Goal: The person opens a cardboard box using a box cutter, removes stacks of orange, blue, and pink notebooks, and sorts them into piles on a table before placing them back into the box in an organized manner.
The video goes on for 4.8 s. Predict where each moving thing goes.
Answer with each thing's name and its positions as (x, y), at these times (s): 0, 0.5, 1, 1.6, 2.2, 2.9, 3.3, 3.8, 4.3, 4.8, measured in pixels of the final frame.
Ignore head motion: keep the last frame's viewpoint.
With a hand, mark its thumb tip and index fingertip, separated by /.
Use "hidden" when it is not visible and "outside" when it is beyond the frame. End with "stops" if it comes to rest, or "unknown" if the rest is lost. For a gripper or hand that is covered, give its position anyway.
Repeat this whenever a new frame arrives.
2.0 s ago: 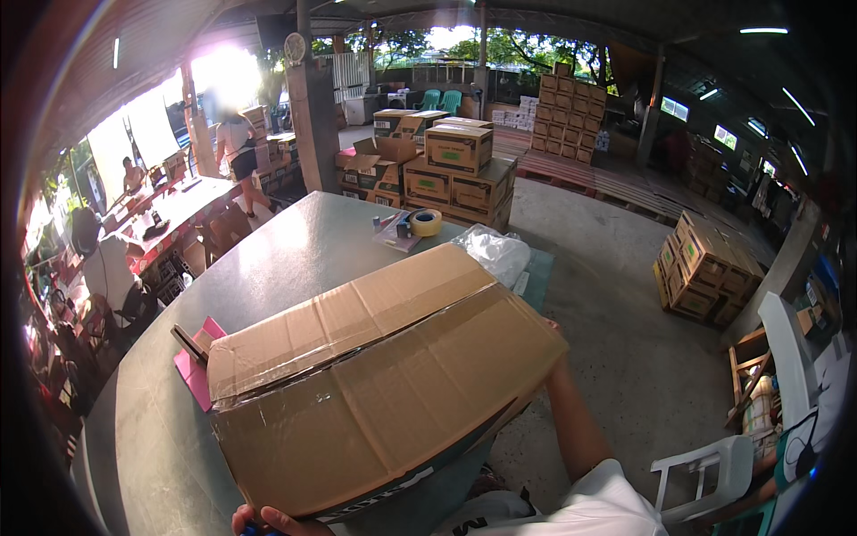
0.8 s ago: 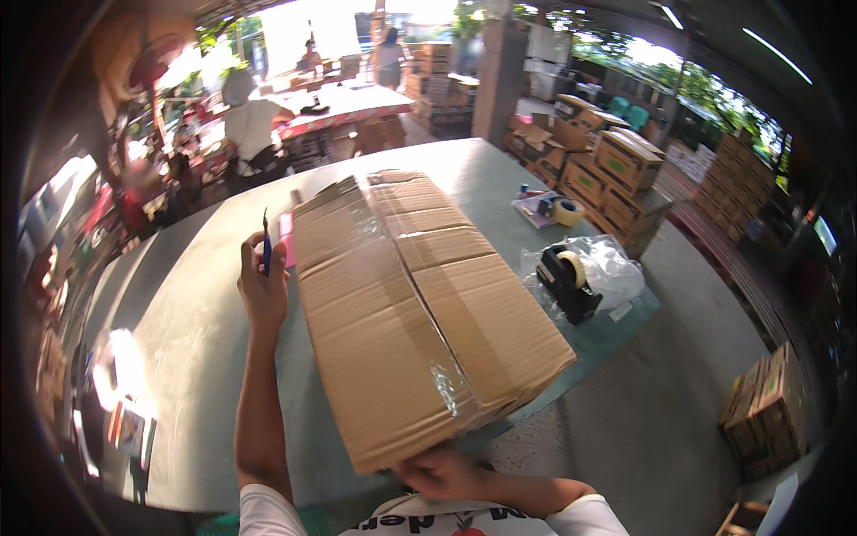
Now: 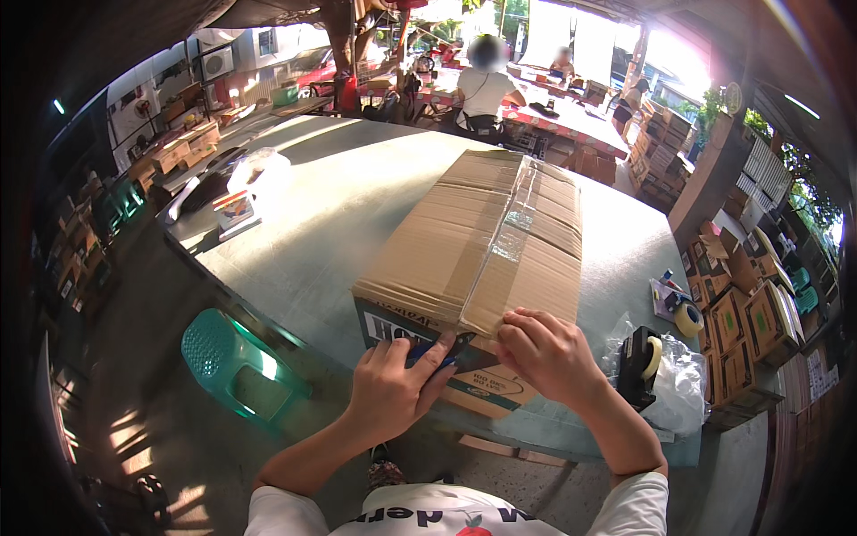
cardboard box: (482, 275) (479, 282) (477, 277) (474, 273) (490, 267) (485, 266) (482, 263) (492, 253) (482, 254) (484, 250)
blue-handled cutting pliers: (445, 351) (426, 356) (419, 355) (415, 369) (436, 275) (470, 208) (461, 211) (448, 216) (433, 222) (465, 256)
left hand: (443, 375)/(448, 337) (426, 366)/(419, 344) (425, 366)/(417, 335) (422, 377)/(420, 338) (424, 287)/(433, 240) (454, 220)/(467, 201) (485, 218)/(490, 212) (448, 256)/(469, 238) (409, 228)/(431, 214) (435, 248)/(457, 239)
right hand: (500, 347)/(506, 332) (482, 327)/(474, 309) (467, 328)/(457, 305) (473, 301)/(481, 301) (480, 339)/(472, 321) (493, 329)/(487, 306) (492, 332)/(485, 300) (495, 329)/(488, 300) (483, 333)/(475, 311) (482, 337)/(476, 314)

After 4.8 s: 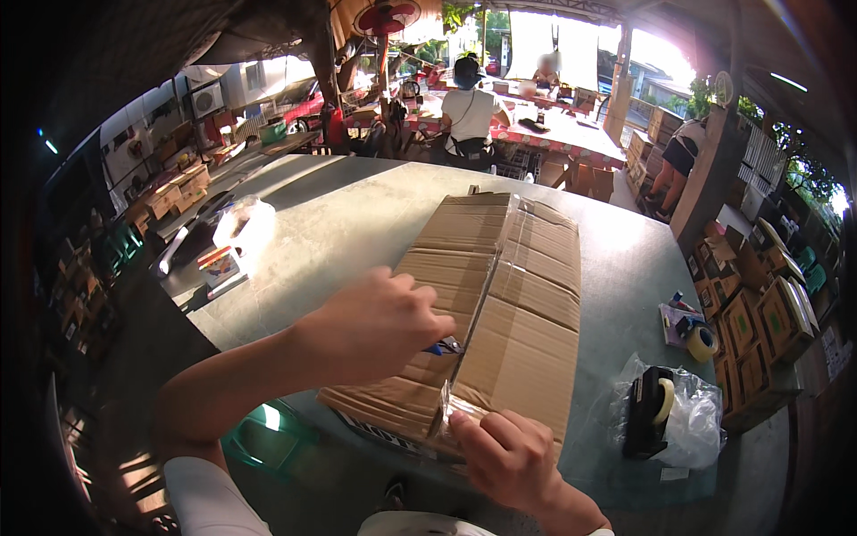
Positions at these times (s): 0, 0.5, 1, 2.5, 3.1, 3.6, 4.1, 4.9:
cardboard box: (471, 322) (479, 353) (468, 341) (419, 356) (482, 385) (554, 368) stops
blue-handled cutting pliers: (443, 347) (380, 405) (241, 303) hidden hidden hidden hidden hidden
brown paper sheet: hidden hidden (475, 293) (475, 293) (465, 283) (512, 291) (355, 504) (528, 286)
left hand: (408, 341)/(433, 327) (375, 423)/(396, 388) (247, 305)/(233, 289) (252, 207)/(253, 190) (435, 295)/(442, 288) (460, 314)/(460, 304) outside (456, 368)/(480, 323)
right hand: (464, 438)/(454, 419) (583, 411)/(618, 403) (662, 447)/(673, 430) (500, 524)/(491, 503) outside (642, 451)/(660, 439) (627, 452)/(637, 439) (633, 456)/(641, 441)

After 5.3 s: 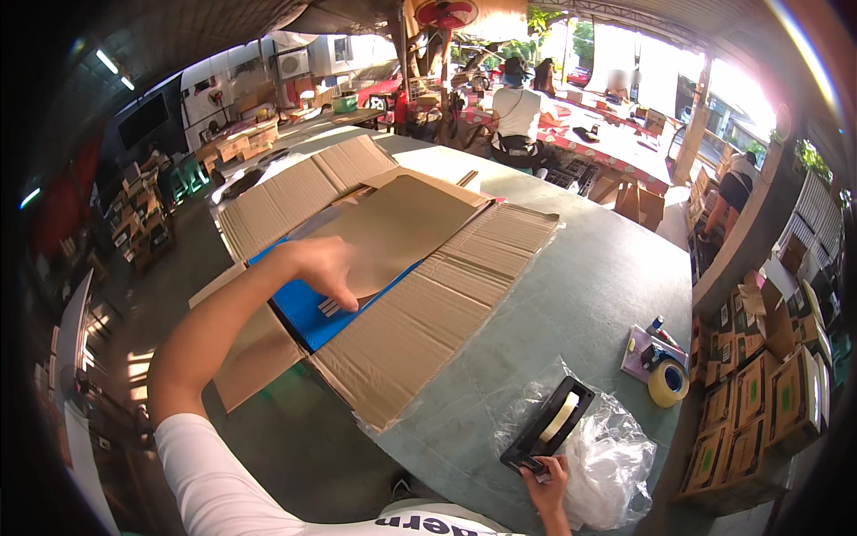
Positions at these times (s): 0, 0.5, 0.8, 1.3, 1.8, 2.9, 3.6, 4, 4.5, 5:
brown paper sheet: (399, 230) (399, 232) (407, 228) (465, 282) (462, 350) (623, 422) (510, 450) (502, 456) (502, 456) hidden
clear plastic sheet: (351, 221) (352, 226) (352, 264) (377, 368) (389, 326) (597, 414) (543, 404) (550, 407) stops
black tape dispenser: (549, 425) (550, 425) (548, 424) (560, 420) (559, 421) (722, 441) (564, 416) (551, 423) (549, 432) (549, 432)
orange notebook cover: hidden hidden hidden (481, 322) (422, 295) stops
left hand: (348, 305)/(369, 262) (354, 305)/(361, 269) (345, 268)/(347, 261) (374, 325)/(386, 303) (408, 422)/(428, 387) (532, 419)/(537, 431) (513, 452)/(517, 452) (495, 485)/(498, 484) (476, 491)/(481, 489) (304, 459)/(308, 456)
right hand: (520, 472)/(532, 464) (520, 472)/(533, 464) (513, 473)/(531, 456) (548, 435)/(559, 422) (543, 439)/(556, 427) (756, 463)/(740, 464) (556, 424)/(573, 428) (518, 463)/(537, 455) (604, 480)/(629, 466) (537, 304)/(566, 282)

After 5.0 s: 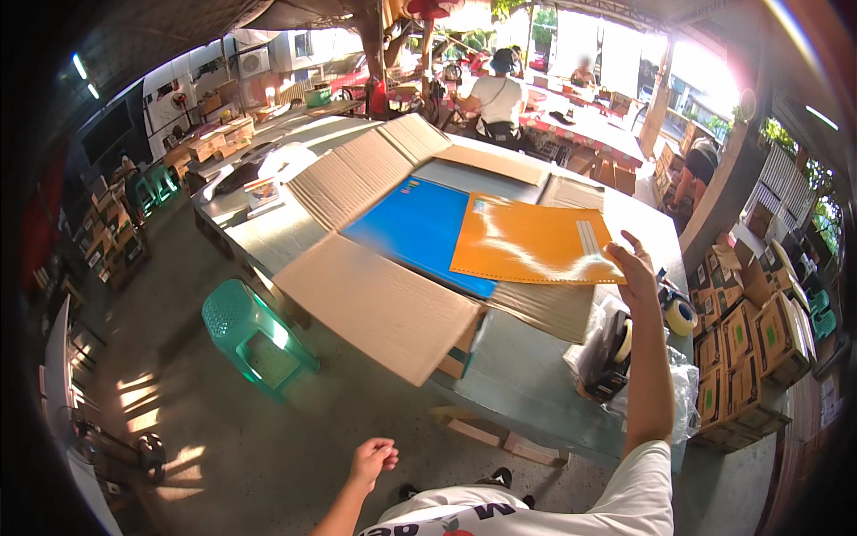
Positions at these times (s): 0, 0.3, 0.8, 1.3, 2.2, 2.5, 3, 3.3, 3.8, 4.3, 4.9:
orange notebook cover: (536, 241) (457, 231) (451, 217) stops
blue and white pen: hidden hidden hidden hidden (262, 158) (262, 158) (262, 158) (262, 158) (269, 155) (255, 142) (265, 150)
left hand: (386, 449)/(389, 445) (339, 460)/(342, 458) (321, 375)/(325, 373) (278, 333)/(281, 336) (234, 249)/(237, 250) (262, 190)/(260, 194) (298, 189)/(300, 181) (285, 159)/(285, 164) (270, 157)/(268, 159) (253, 147)/(254, 149) (265, 151)/(269, 155)
right hand: (611, 246)/(619, 232) (539, 250)/(553, 221) (297, 388)/(298, 383) (297, 294)/(300, 286) (299, 276)/(301, 286) (296, 275)/(298, 284) (317, 282)/(318, 297) (321, 292)/(323, 304) (290, 172)/(290, 176) (258, 153)/(266, 147) (272, 157)/(276, 162)

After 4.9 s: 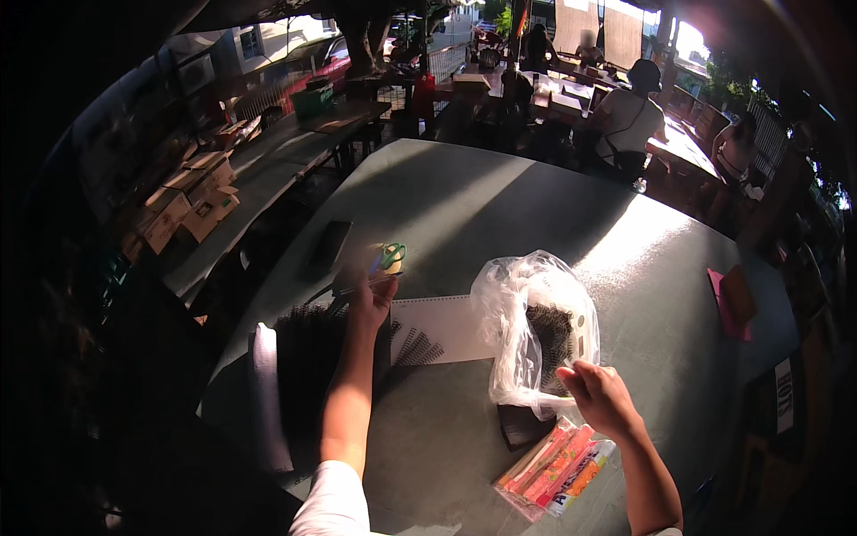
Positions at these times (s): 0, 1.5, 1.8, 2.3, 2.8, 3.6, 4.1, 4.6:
cardboard box: (787, 415) (787, 415) (787, 415) (787, 415) (787, 415) (787, 415) (787, 415) (793, 436)
plastic bag of binding coils: (540, 331) (540, 331) (540, 331) (540, 331) (521, 322) (484, 321) stops
blue and white pen: (374, 269) (545, 357) (543, 379) hidden hidden hidden hidden hidden
left hand: (359, 263)/(374, 272) (562, 379)/(559, 367) (561, 382)/(577, 374) (402, 285)/(400, 279) (467, 310)/(450, 285) (532, 389)/(542, 373) (678, 494)/(685, 484) unknown
right hand: (560, 375)/(578, 388) (590, 379)/(569, 389) (584, 375)/(566, 389) (585, 332)/(598, 322) (554, 353)/(551, 336) (732, 525)/(734, 507) unknown

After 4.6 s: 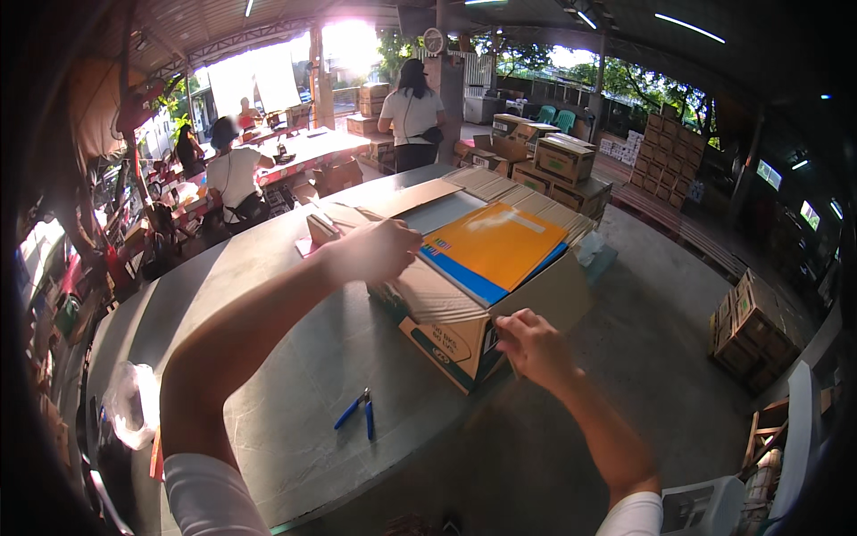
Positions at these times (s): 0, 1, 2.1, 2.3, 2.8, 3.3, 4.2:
cardboard box: (469, 268) (449, 277) (442, 275) (441, 280) (448, 260) (443, 255) (434, 249)
orange notebook cover: (495, 243) (476, 244) (402, 210) (411, 216) stops
stack of blue-covered notebooks: (466, 276) (466, 276) (466, 276) (466, 276) (466, 276) (477, 249) (466, 230)
left hand: (395, 265)/(396, 259) (348, 198)/(346, 189) (347, 218)/(346, 197) (357, 222)/(356, 197) (501, 341)/(467, 333) (494, 345)/(465, 341) (349, 308)/(340, 326)
right hand: (495, 345)/(494, 324) (478, 313)/(486, 284) (515, 340)/(511, 311) (516, 351)/(512, 313) (516, 314)/(491, 300) (469, 322)/(463, 319) (484, 268)/(473, 274)

